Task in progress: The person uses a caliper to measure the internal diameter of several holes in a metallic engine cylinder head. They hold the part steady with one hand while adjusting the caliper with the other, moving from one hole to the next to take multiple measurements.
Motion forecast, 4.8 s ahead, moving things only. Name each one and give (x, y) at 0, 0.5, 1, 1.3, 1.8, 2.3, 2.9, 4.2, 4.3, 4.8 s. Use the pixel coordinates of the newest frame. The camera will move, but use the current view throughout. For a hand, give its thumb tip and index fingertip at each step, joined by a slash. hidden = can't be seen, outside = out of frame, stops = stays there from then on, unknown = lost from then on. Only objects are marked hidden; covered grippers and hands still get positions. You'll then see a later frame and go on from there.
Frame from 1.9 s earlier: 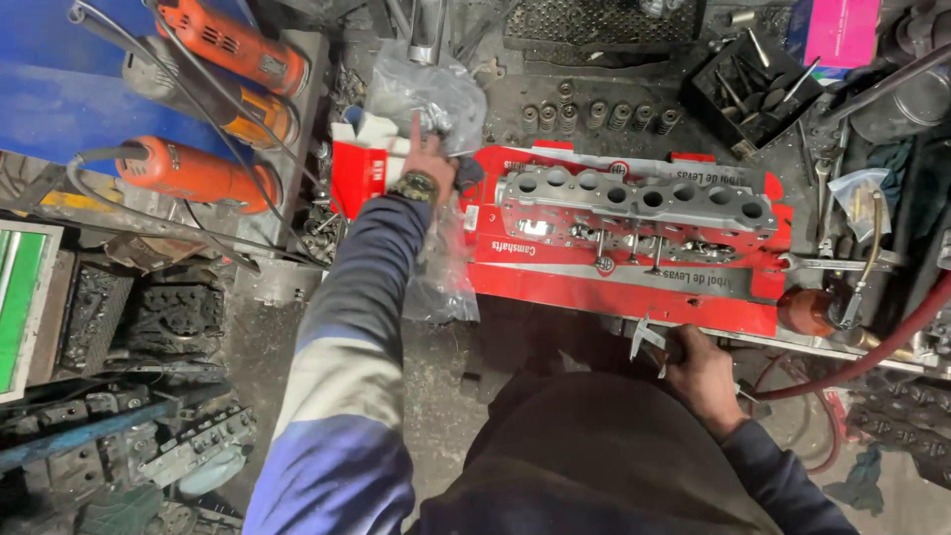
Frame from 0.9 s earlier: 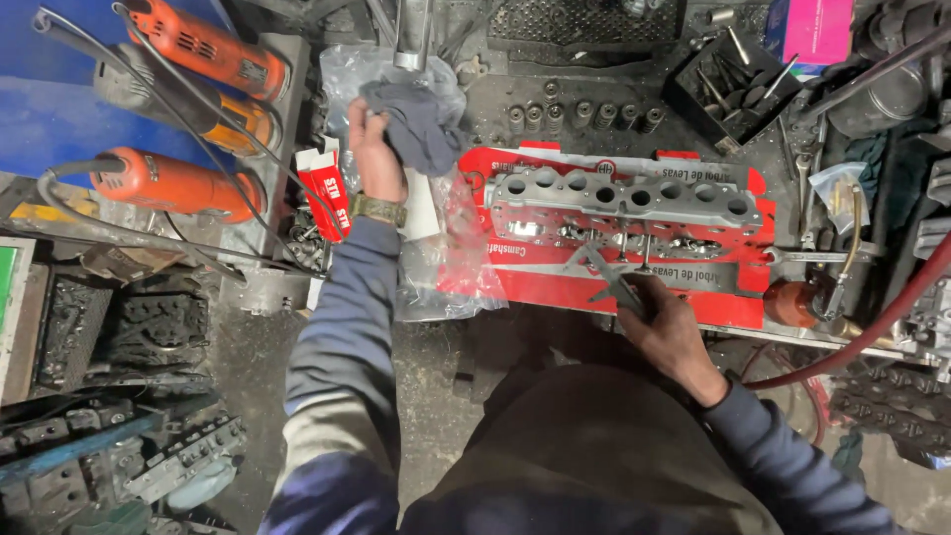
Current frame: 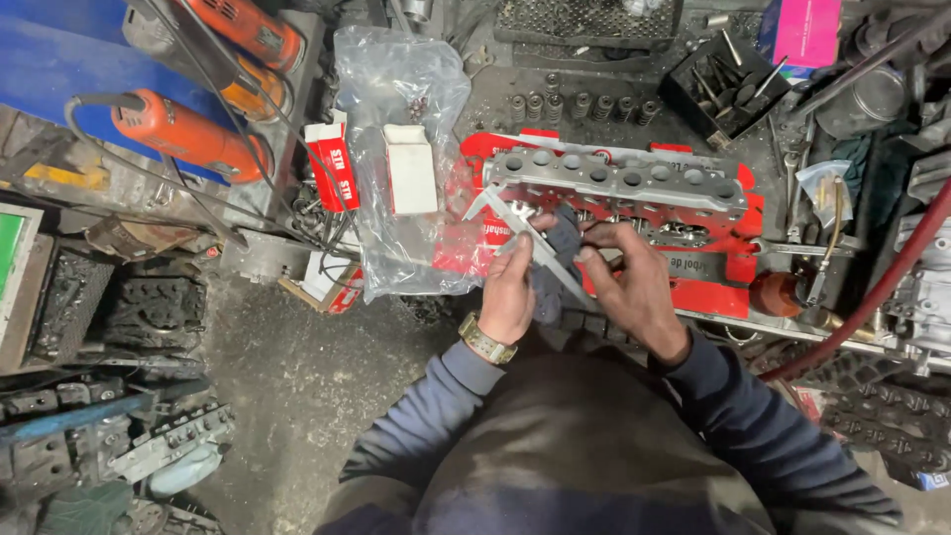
steel vernier caliper: (535, 247) (573, 240) (615, 212) (587, 206) (577, 209) (588, 211) (602, 215) (642, 226) (641, 233) (587, 217)
dark blue rag: (559, 256) (668, 276) (622, 271) (630, 244) (638, 216) (651, 215) (647, 212) (610, 215) (602, 217) (625, 231)
left hand: (527, 233)/(551, 224) (556, 221)/(598, 229) (605, 219)/(638, 201) (502, 183)/(585, 196) (547, 151)/(579, 182) (588, 186)/(604, 234) (585, 174)/(612, 203) (562, 171)/(582, 201) (566, 173)/(584, 202) (550, 164)/(568, 192)
right hand: (585, 250)/(586, 234) (685, 273)/(678, 270) (607, 282)/(621, 242) (612, 252)/(621, 226) (641, 238)/(640, 216) (602, 236)/(607, 191) (621, 224)/(627, 192) (600, 236)/(585, 219) (587, 236)/(572, 217) (644, 244)/(606, 228)

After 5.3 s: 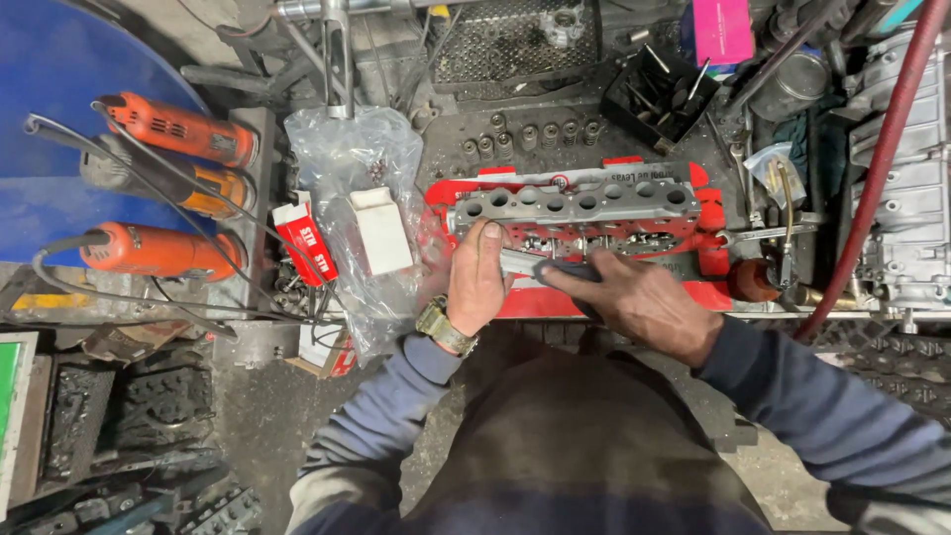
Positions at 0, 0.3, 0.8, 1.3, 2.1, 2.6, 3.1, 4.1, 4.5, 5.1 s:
steel vernier caliper: (532, 266) (532, 260) (514, 256) (512, 268) (488, 240) (521, 231) (524, 224) (694, 182) (703, 191) (657, 216)
dark blue rag: (571, 273) (580, 276) (542, 258) (561, 276) (793, 225) (781, 148) (695, 183) stops
metal engine cylinder head: (574, 211) (574, 211) (574, 211) (574, 211) (574, 211) (574, 211) (574, 211) (568, 213) (566, 220) (554, 251)
left hand: (487, 225)/(507, 246) (472, 217)/(495, 236) (489, 215)/(512, 238) (470, 229)/(491, 248) (402, 203)/(422, 222) (438, 196)/(457, 215) (479, 192)/(500, 213) (471, 229)/(441, 228) (464, 240)/(436, 226) (547, 361)/(541, 353)
right hand: (590, 286)/(542, 270) (609, 275)/(555, 268) (567, 265)/(510, 254) (572, 279)/(523, 269) (773, 199)/(814, 196) (840, 87)/(852, 65) (545, 212)/(526, 188) (685, 192)/(696, 206) (696, 206)/(695, 202) (651, 227)/(670, 223)

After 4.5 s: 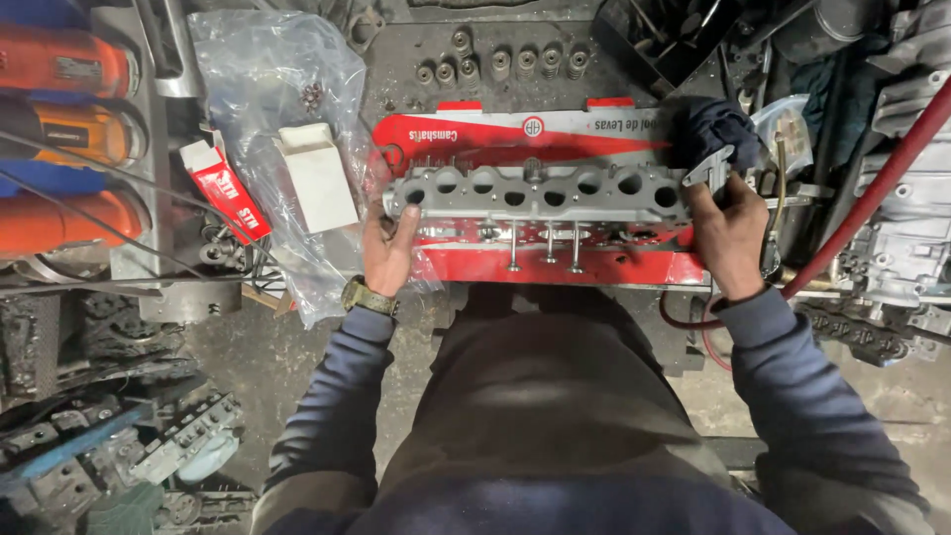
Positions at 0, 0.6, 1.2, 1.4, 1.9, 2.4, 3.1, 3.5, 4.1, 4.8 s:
steel vernier caliper: (712, 172) (650, 198) (641, 204) (638, 199) (635, 193) (606, 190) (527, 44) (458, 98) (452, 101) (449, 105)
metal engine cylinder head: (538, 199) (523, 226) (520, 227) (518, 225) (512, 226) (509, 236) (526, 230) (506, 228) (503, 221) (498, 219)
left hand: (415, 208)/(385, 180) (503, 337)/(498, 326) (546, 325)/(541, 315) (564, 277)/(555, 270) (621, 304)/(612, 266) (537, 285)/(530, 271) (433, 264)/(445, 258) (439, 243)/(451, 249) (439, 233)/(450, 244) (432, 214)/(442, 220)
right hand: (699, 191)/(699, 182) (640, 211)/(663, 207) (626, 219)/(654, 211) (623, 212)/(653, 212) (615, 206)/(652, 208) (596, 204)/(621, 188) (525, 12)/(523, 4) (498, 43)/(445, 56) (460, 71)/(438, 72) (458, 72)/(436, 77)

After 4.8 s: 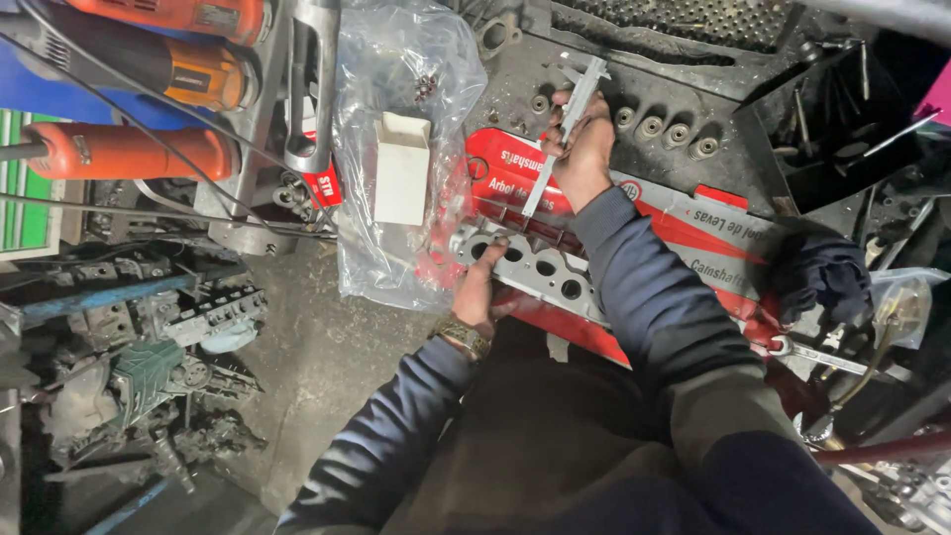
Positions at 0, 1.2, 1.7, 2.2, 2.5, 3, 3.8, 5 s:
left hand: (499, 244)/(508, 244) (501, 267)/(500, 260) stops
right hand: (587, 99)/(562, 99) (586, 101)/(557, 99) (582, 107)/(553, 110) (575, 111)/(545, 115) stops

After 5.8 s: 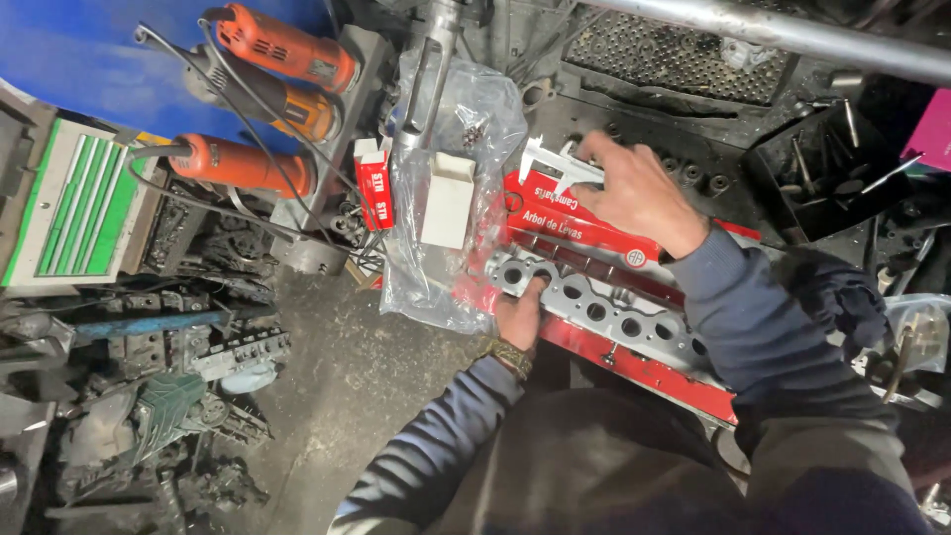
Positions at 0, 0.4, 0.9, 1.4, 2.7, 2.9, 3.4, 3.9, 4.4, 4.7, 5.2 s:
steel vernier caliper: (584, 172) (589, 204) (595, 217) (603, 218) (652, 160) (646, 159) (623, 180) stops
left hand: (546, 276)/(534, 277) (544, 275)/(534, 282) (544, 273)/(534, 280) (545, 277)/(535, 284) (539, 275)/(541, 278) (542, 274)/(559, 282) (548, 275)/(547, 291) stops
right hand: (577, 196)/(583, 163) (586, 220)/(571, 188) (587, 229)/(573, 194) (592, 230)/(579, 195) (693, 142)/(650, 139) (686, 144)/(643, 137) (648, 164)/(612, 162) stops

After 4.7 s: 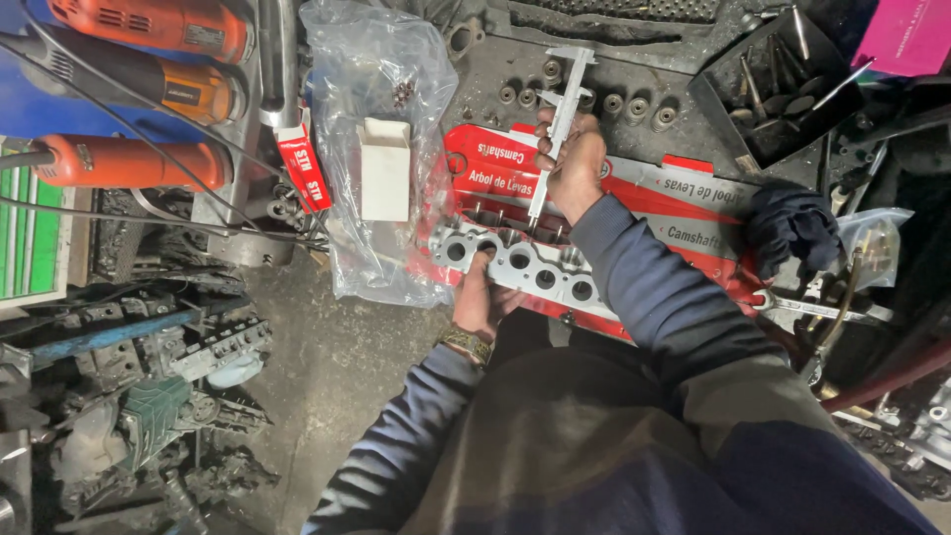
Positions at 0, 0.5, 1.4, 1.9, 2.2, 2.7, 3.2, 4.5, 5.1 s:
steel vernier caliper: (559, 129) (560, 131) (591, 93) (564, 137) (560, 153) (554, 157) (552, 159) (616, 101) (597, 131)
left hand: (494, 248)/(498, 263) (494, 249)/(497, 263) (486, 251)/(503, 259) (487, 237)/(491, 251) (487, 239)/(489, 253) (486, 240)/(493, 256) (487, 241)/(493, 258) (498, 241)/(524, 244) (499, 243)/(519, 247)
right hand: (577, 113)/(542, 113) (580, 116)/(542, 116) (625, 64)/(571, 75) (566, 119)/(568, 145) (551, 135)/(567, 160) (550, 143)/(562, 163) (550, 145)/(562, 165) (645, 93)/(617, 92) (620, 112)/(583, 106)

